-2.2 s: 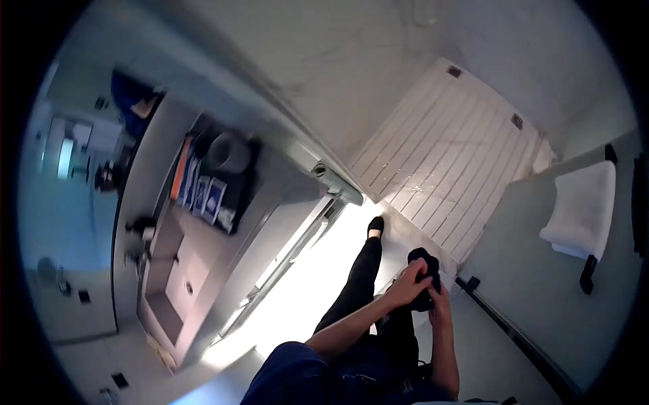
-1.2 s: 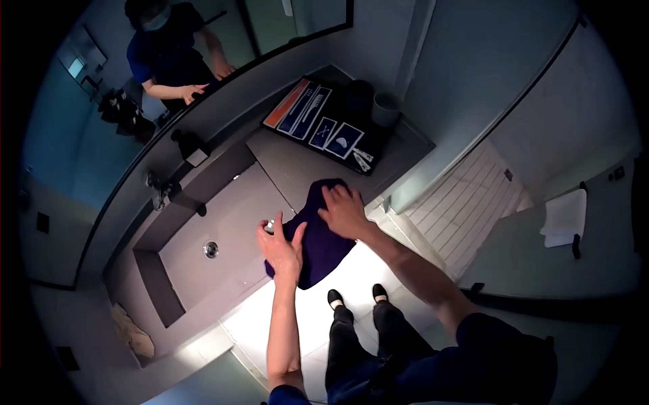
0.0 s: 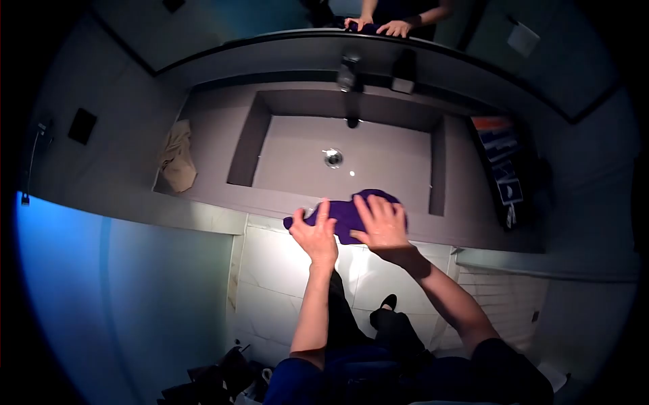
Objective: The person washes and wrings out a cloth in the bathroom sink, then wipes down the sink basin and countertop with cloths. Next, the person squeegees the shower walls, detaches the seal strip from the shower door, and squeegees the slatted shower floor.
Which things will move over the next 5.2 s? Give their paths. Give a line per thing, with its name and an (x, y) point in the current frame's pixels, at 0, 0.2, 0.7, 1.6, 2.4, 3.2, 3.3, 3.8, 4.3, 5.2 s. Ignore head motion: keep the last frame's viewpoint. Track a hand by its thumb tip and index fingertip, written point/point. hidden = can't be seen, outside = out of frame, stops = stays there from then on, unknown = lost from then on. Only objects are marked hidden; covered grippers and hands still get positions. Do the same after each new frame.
purple cloth: (347, 217) (245, 189) (203, 166) (339, 83) (356, 118) (379, 85) (363, 93) (350, 118) (336, 187) (331, 167)
left hand: (331, 217)/(323, 202) (233, 206)/(217, 204) (206, 211)/(198, 212) (332, 75)/(336, 69) (287, 103)/(284, 102) (365, 83)/(366, 78) (336, 76)/(339, 71) (246, 101)/(248, 101) (247, 177)/(259, 168) (301, 143)/(300, 126)
right hand: (353, 233)/(360, 197) (255, 201)/(245, 171) (214, 150)/(200, 136) (349, 83)/(355, 79) (433, 129)/(434, 128) (381, 90)/(387, 84) (367, 75)/(370, 65) (457, 128)/(453, 134) (410, 196)/(401, 184) (391, 145)/(393, 131)

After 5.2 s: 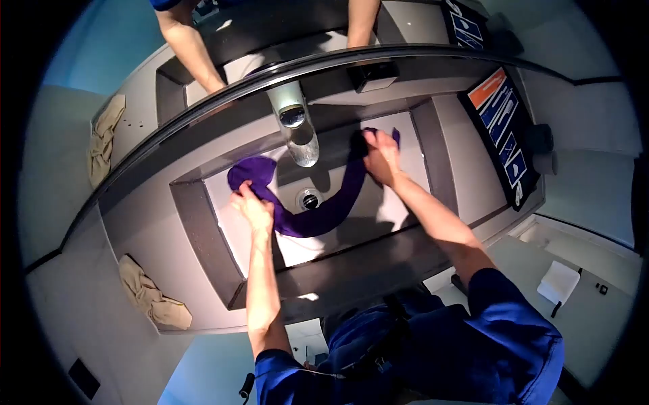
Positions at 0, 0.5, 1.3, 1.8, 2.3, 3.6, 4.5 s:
purple cloth: (316, 221) (305, 200) (245, 270) (346, 129) (185, 218) (349, 143) (294, 291)
left hand: (261, 201)/(247, 183) (284, 183)/(272, 163) (219, 307)/(218, 296) (217, 301)/(214, 292) (212, 327)/(207, 320) (225, 324)/(223, 316) (290, 294)/(287, 280)
right hand: (370, 153)/(367, 137) (309, 195)/(316, 164) (242, 274)/(227, 258) (349, 122)/(345, 114) (189, 213)/(191, 201) (382, 138)/(383, 134) (327, 309)/(308, 296)

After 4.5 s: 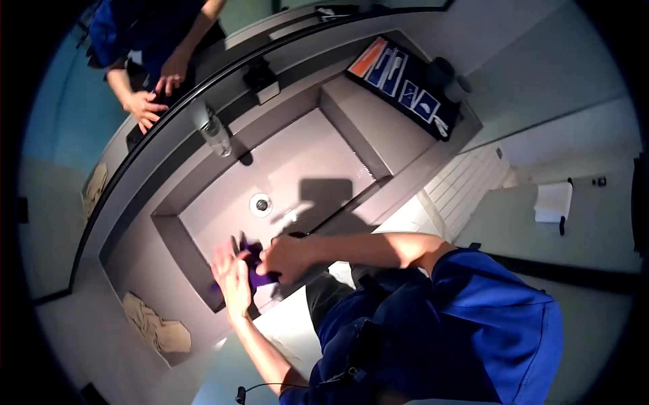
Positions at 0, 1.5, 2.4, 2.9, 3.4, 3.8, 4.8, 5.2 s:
purple cloth: (253, 265) (533, 212) (569, 165) (574, 140) (527, 118) (508, 115) (518, 82) (521, 70)
left hand: (247, 264)/(245, 257) (539, 214)/(547, 204) (566, 163)/(562, 154) (566, 131)/(568, 137) (532, 120)/(527, 121) (524, 108)/(519, 107) unknown
right hand: (287, 276)/(268, 269) (535, 227)/(527, 220) (575, 170)/(572, 166) (578, 141)/(582, 142) (524, 122)/(525, 121) (492, 114)/(491, 115) unknown

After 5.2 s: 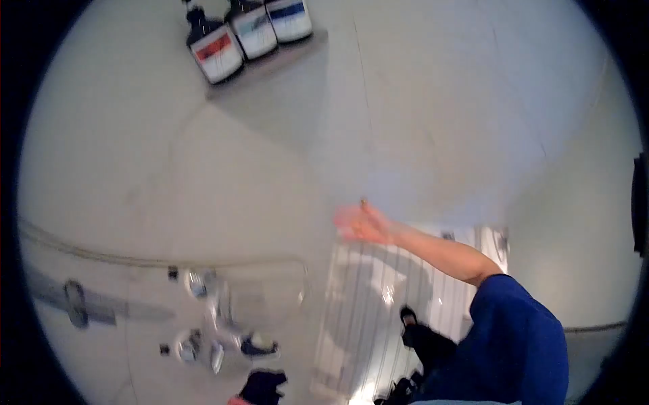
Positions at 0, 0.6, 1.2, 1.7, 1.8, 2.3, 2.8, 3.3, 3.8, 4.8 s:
purple cloth: (262, 387) outside outside outside outside hidden hidden hidden hidden hidden
left hand: (239, 403)/outside outside outside unknown
right hand: (374, 203)/(344, 211) outside outside outside outside unknown

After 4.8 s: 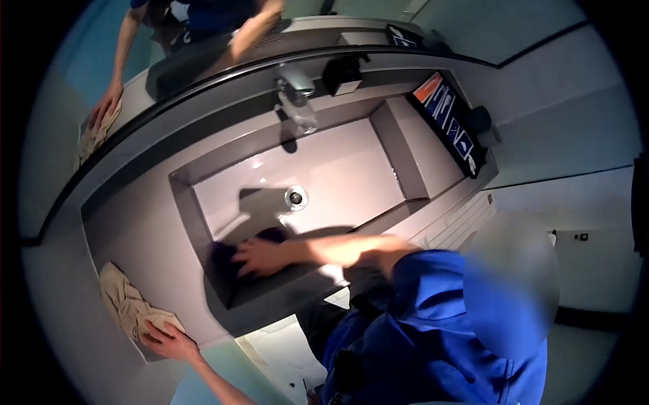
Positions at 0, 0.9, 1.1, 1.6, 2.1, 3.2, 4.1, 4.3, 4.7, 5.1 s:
purple cloth: (241, 259) (135, 239) (135, 239) (140, 228) (125, 262) (124, 270) stops
beige cloth: hidden (153, 327) (191, 323) (266, 214) (322, 133) (377, 216) (466, 287) (501, 265) (531, 235) (547, 198)
left hand: (163, 323)/(144, 321) (186, 370)/(168, 350) (255, 350)/(236, 332) (201, 246)/(187, 233) (148, 278)/(123, 286) (139, 289)/(117, 295) (497, 280)/(494, 263) (493, 282)/(499, 256) (533, 246)/(536, 237) (548, 190)/(548, 192)
right hand: (266, 277)/(251, 272) (177, 314)/(148, 317) (257, 327)/(233, 325) (255, 209)/(243, 197) (333, 138)/(333, 134) (370, 248)/(360, 244) (477, 296)/(474, 284) (516, 275)/(519, 266) (534, 251)/(532, 242) (556, 202)/(555, 199)

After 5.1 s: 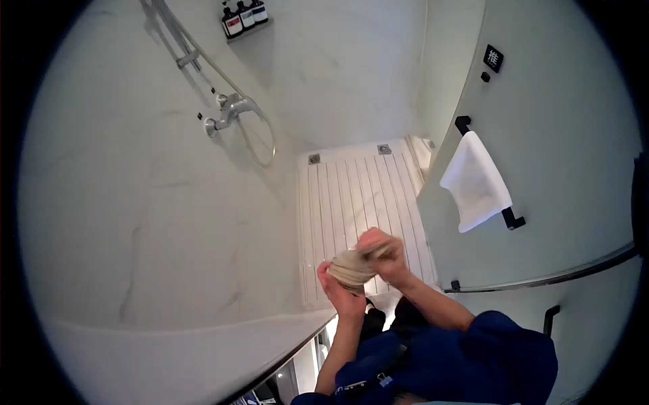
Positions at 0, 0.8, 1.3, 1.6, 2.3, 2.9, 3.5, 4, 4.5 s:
beige cloth: (353, 267) (316, 174) (321, 166) hidden hidden hidden outside outside outside
left hand: (330, 275)/(340, 263) (303, 187)/(307, 187) (318, 164)/(320, 168) (322, 157)/(320, 162) (288, 150)/(290, 160) (349, 273)/(349, 273) outside outside outside
right hand: (367, 264)/(360, 253) (312, 171)/(313, 165) (322, 177)/(323, 172) (323, 179)/(321, 175) (311, 183)/(308, 185) (347, 270)/(345, 275) outside outside outside

